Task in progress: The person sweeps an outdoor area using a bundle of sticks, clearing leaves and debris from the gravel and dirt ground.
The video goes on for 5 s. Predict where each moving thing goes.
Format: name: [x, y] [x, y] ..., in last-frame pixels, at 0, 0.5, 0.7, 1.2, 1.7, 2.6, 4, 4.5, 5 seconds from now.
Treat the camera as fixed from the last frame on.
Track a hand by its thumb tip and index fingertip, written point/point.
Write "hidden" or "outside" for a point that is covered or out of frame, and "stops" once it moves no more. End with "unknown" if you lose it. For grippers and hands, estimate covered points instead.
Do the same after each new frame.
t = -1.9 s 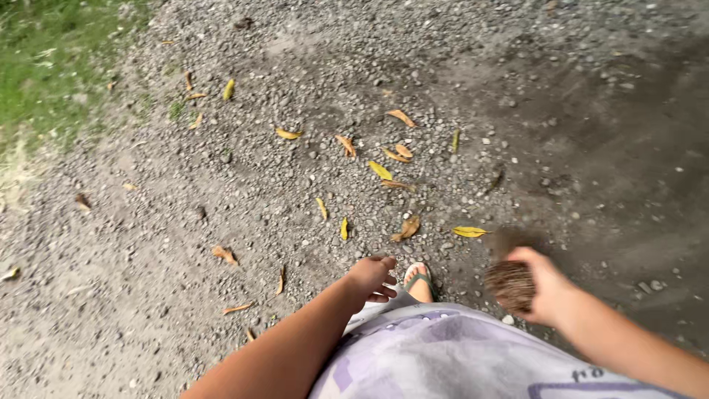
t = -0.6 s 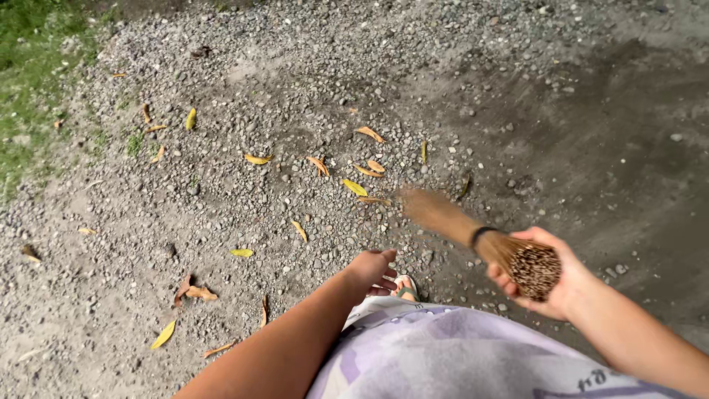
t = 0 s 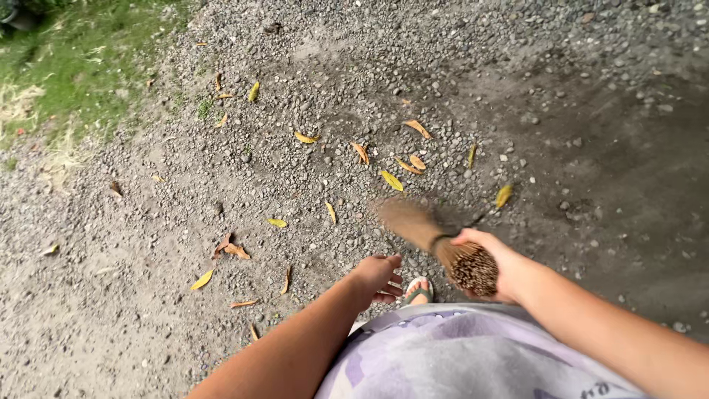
stick broom with black band: [441, 244] [670, 219] outside [557, 185] [560, 166] [530, 134] [411, 125] [654, 70] [515, 68]
curved orange leaf: [418, 127] [418, 127] [418, 127] [418, 127] [418, 127] [418, 127] [373, 114] [361, 119] [361, 119]
narrow yellow leaf: [503, 196] [290, 177] stops
left hand: [398, 258]/[400, 266] [512, 236]/[505, 244] [532, 233]/[523, 243] [509, 227]/[499, 233] [427, 193]/[428, 203] [373, 173]/[377, 185] [406, 161]/[410, 173] [484, 123]/[481, 139] [494, 125]/[492, 139]
right hand: [458, 239]/[452, 258] [685, 219]/[664, 231] outside/[692, 218] [604, 171]/[582, 196] [569, 145]/[548, 159] [530, 114]/[518, 130] [443, 112]/[448, 132] [645, 52]/[635, 70] [549, 41]/[546, 72]

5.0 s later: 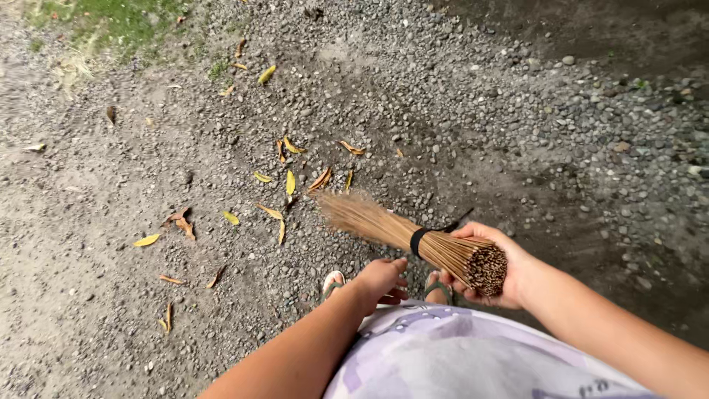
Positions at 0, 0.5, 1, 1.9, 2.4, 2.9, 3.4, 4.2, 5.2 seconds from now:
stick broom with black band: [415, 241] [514, 251] [442, 233] [362, 224] [295, 197] [307, 191] [422, 142] [392, 101] [414, 69]
left hand: [404, 263]/[405, 269] [386, 267]/[386, 273] [373, 250]/[373, 254] [296, 220]/[305, 229] [282, 215]/[291, 225] [274, 215]/[282, 222] [356, 173]/[359, 184] [381, 130]/[388, 144] [345, 97]/[349, 111]
right hand: [458, 232]/[442, 261] [517, 230]/[500, 239] [463, 226]/[452, 245] [371, 213]/[361, 226] [316, 203]/[318, 220] [308, 184]/[310, 198] [437, 138]/[431, 156] [419, 92]/[414, 118] [429, 63]/[425, 84]

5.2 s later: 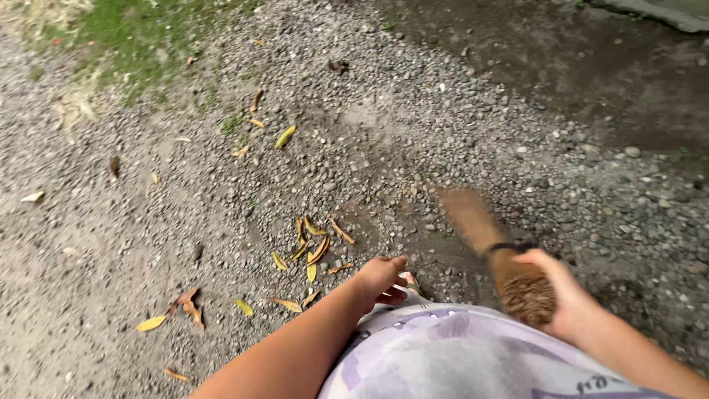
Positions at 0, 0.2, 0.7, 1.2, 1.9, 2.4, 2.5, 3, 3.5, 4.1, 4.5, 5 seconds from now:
stick broom with black band: [497, 252] [592, 262] [441, 215] outside [669, 131] [620, 69] [560, 53] [631, 14] outside outside outside outside
left hand: [402, 259]/[404, 268] [402, 256]/[404, 266] [436, 220]/[441, 245] [545, 195]/[541, 210] [578, 148]/[573, 169] [527, 96]/[523, 111] [515, 84]/[512, 101] [504, 53]/[501, 71] [512, 44]/[510, 64] [590, 2]/[583, 23] outside/[577, 12] outside/[523, 15]
right hand: [521, 258]/[510, 272] [597, 248]/[579, 256] [493, 204]/[488, 227] outside outside/[691, 148] [625, 56]/[610, 72] [575, 45]/[566, 65] [643, 8]/[628, 30] outside/[585, 7] outside outside outside

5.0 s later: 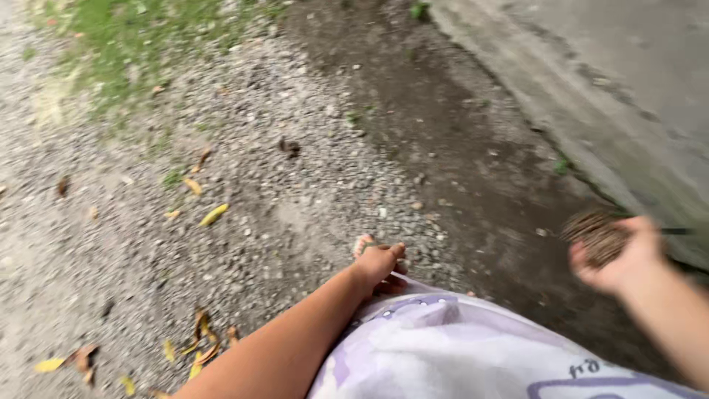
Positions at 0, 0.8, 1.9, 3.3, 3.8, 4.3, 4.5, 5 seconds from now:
stick broom with black band: [596, 235] [417, 195] [433, 133] outside outside outside outside outside
left hand: [401, 246]/[403, 255] [335, 204]/[343, 216] [310, 180]/[321, 195] [319, 32]/[329, 48] outside/[307, 14] outside outside outside
right hand: [618, 220]/[582, 229] [445, 183]/[436, 199] [444, 117]/[431, 133] outside outside outside outside outside

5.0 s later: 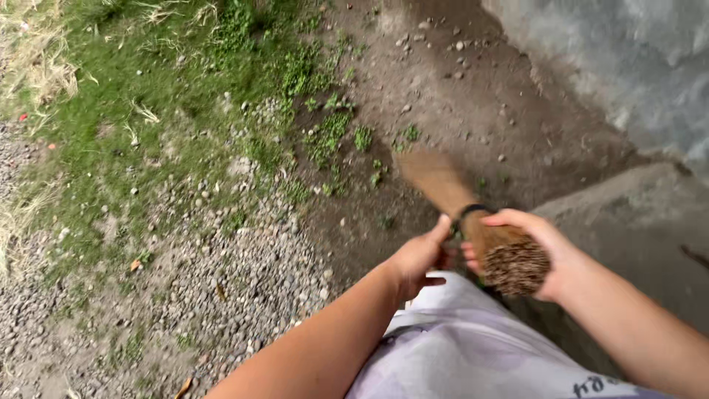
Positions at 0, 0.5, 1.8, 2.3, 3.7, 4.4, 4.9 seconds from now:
stick broom with black band: [471, 216] [452, 157] outside outside outside outside outside
left hand: [441, 220]/[453, 243] [388, 169]/[398, 182] outside/[319, 8] outside outside outside outside
right hand: [492, 220]/[474, 234] [434, 148]/[432, 157] outside outside outside outside outside

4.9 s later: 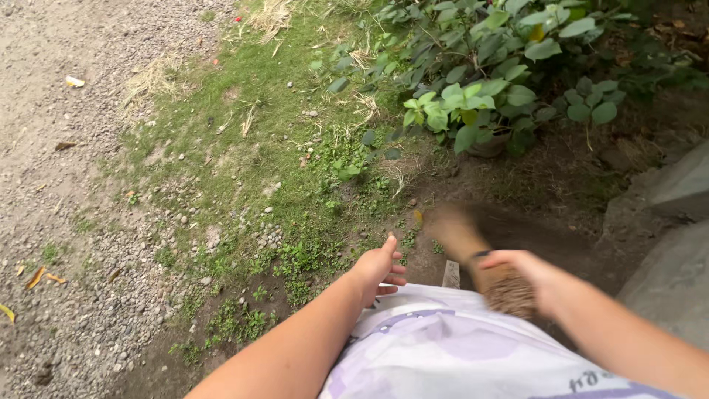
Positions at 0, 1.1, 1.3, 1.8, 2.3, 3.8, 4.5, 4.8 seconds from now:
stick broom with black band: [482, 262] [323, 222] [350, 235] [241, 218] [249, 223] [650, 243] [486, 299] [452, 273]
rounded bright yellow leaf: [419, 217] [247, 204] stops
left hand: [393, 239]/[402, 257] [256, 227]/[274, 241] [261, 221]/[281, 235] [234, 232]/[254, 246] [226, 223]/[246, 239] outside [487, 239]/[491, 255] [445, 220]/[449, 262]
right hand: [487, 261]/[488, 279] [345, 224]/[344, 242] [349, 227]/[346, 240] [258, 219]/[261, 236] [263, 211]/[266, 227] outside [597, 345]/[495, 354] [472, 271]/[435, 290]

